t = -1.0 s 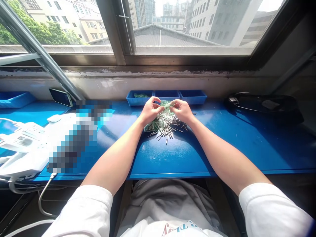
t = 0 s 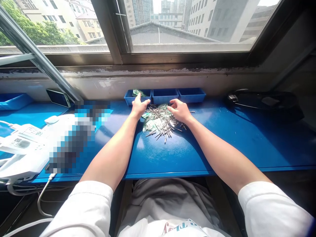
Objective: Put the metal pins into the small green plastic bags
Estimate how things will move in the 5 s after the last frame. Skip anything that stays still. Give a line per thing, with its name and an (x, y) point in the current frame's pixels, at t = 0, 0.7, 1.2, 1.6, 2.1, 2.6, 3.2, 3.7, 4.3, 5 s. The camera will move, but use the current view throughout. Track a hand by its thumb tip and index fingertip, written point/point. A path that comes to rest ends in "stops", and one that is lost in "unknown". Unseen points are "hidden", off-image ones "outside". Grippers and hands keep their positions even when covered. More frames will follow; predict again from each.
metal pin: hidden hidden hidden hidden hidden hidden (166, 107) (166, 105) (181, 93) hidden
left hand: (149, 101)/(143, 91) (150, 104)/(143, 97) (145, 103)/(142, 96) (147, 107)/(147, 108) (154, 110)/(154, 111) (153, 107)/(154, 107) (164, 109)/(165, 110) (163, 108)/(165, 108) (155, 106)/(155, 102) (157, 110)/(158, 111)
right hand: (168, 107)/(169, 103) (166, 111)/(166, 106) (165, 115)/(164, 112) (165, 125)/(164, 125) (165, 127)/(165, 126) (163, 113)/(163, 114) (167, 108)/(167, 109) (167, 107)/(168, 109) (179, 105)/(180, 95) (184, 108)/(186, 93)

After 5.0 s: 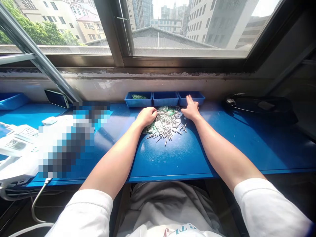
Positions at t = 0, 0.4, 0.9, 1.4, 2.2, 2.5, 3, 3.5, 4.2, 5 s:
metal pin: hidden hidden hidden hidden (166, 109) (167, 108) (168, 108) (182, 95) hidden hidden
left hand: (157, 112)/(158, 113) (158, 113)/(158, 113) (158, 113)/(158, 113) (158, 112)/(158, 111) (164, 111)/(165, 112) (165, 111)/(165, 110) (164, 111)/(165, 111) (161, 113)/(161, 112) (162, 114)/(161, 114) (161, 114)/(161, 114)
right hand: (183, 111)/(186, 96) (178, 109)/(176, 106) (161, 122)/(164, 123) (164, 117)/(164, 118) (166, 110)/(167, 111) (168, 106)/(169, 113) (169, 105)/(169, 109) (177, 102)/(180, 97) (177, 104)/(183, 97) (164, 120)/(164, 120)

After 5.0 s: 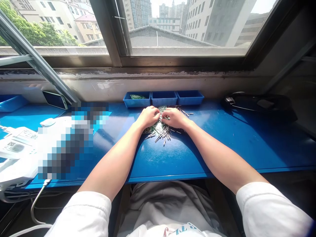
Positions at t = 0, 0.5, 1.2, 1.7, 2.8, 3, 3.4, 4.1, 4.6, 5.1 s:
metal pin: hidden hidden (163, 108) (163, 108) (174, 92) hidden hidden hidden hidden hidden
right hand: (162, 119)/(162, 119) (163, 118)/(160, 118) (164, 111)/(163, 111) (164, 110)/(165, 109) (168, 105)/(171, 94) (162, 100)/(166, 90) (161, 102)/(164, 96) (166, 123)/(167, 121) stops

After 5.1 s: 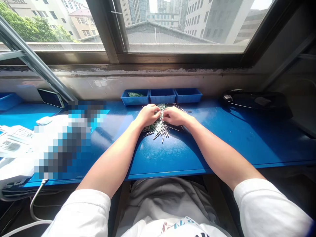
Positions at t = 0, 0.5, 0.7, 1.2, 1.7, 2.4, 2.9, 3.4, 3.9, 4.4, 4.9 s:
metal pin: hidden (163, 106) (163, 107) (162, 105) (178, 93) hidden hidden hidden hidden hidden hidden
metal pin: hidden hidden hidden hidden hidden hidden hidden (162, 107) (162, 106) (163, 105) (168, 98)
left hand: (161, 112)/(161, 113) (162, 110)/(163, 111) (162, 109)/(162, 110) (161, 109)/(162, 108) (159, 109)/(159, 106) (160, 111)/(160, 110) (159, 112)/(161, 113) (160, 109)/(162, 110) (159, 108)/(161, 104) (160, 108)/(161, 108) (159, 108)/(158, 102)
right hand: (163, 119)/(165, 120) (164, 106)/(167, 111) (164, 107)/(166, 112) (163, 107)/(164, 108) (178, 101)/(179, 95) (177, 102)/(179, 96) (160, 118)/(162, 118) (162, 110)/(163, 113) (164, 106)/(165, 109) (164, 105)/(165, 107) (170, 103)/(170, 100)

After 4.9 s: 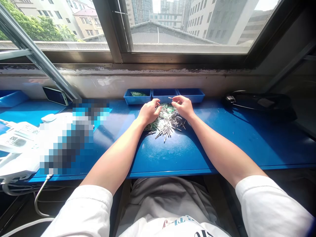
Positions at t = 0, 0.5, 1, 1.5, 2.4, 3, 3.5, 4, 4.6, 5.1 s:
left hand: (161, 108)/(161, 102) (161, 111)/(161, 108) (161, 111)/(161, 111) (161, 112)/(161, 112) (155, 110)/(160, 108) (157, 109)/(161, 108) (165, 110)/(164, 110) (163, 109)/(164, 109) (157, 109)/(161, 106) (158, 109)/(162, 108)
right hand: (173, 102)/(172, 100) (178, 107)/(182, 94) (169, 110)/(169, 109) (163, 118)/(165, 117) (162, 118)/(162, 115) (162, 114)/(162, 115) (165, 108)/(164, 110) (164, 109)/(165, 109) (167, 101)/(166, 88) (164, 102)/(165, 96)

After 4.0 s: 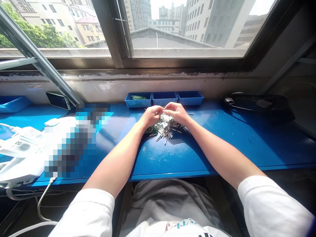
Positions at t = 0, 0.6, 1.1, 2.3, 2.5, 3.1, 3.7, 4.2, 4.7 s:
right hand: (164, 112)/(165, 111) (167, 103)/(166, 91) (164, 105)/(165, 99) (165, 122)/(167, 124) (163, 122)/(166, 124) (168, 115)/(170, 118) (166, 111)/(166, 112) (167, 105)/(167, 111) (168, 105)/(167, 111)

